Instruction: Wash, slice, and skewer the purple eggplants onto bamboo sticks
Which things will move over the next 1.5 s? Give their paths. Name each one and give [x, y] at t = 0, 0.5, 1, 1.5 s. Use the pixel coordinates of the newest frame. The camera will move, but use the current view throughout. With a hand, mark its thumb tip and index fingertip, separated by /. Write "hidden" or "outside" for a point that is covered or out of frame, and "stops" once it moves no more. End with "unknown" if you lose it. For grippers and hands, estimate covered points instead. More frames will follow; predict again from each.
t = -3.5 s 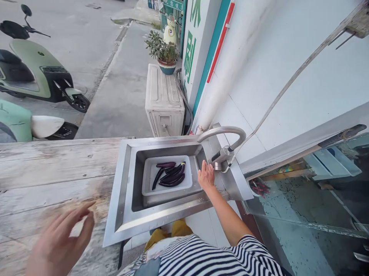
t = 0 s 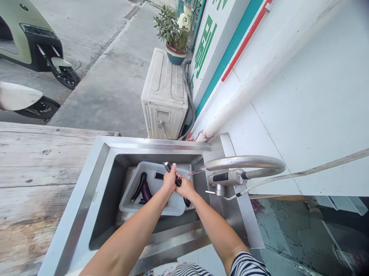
thick purple eggplant: [146, 192] [149, 195] [153, 199] [154, 180]
long dark eggplant: [178, 182] [180, 194] [176, 186] [176, 208]
left hand: [175, 164]/[175, 170] [175, 158]/[175, 166] [144, 182]/[143, 184] [162, 173]/[164, 178]
right hand: [176, 188]/[175, 188] [169, 180]/[170, 182] [156, 193]/[155, 188] [160, 201]/[161, 184]

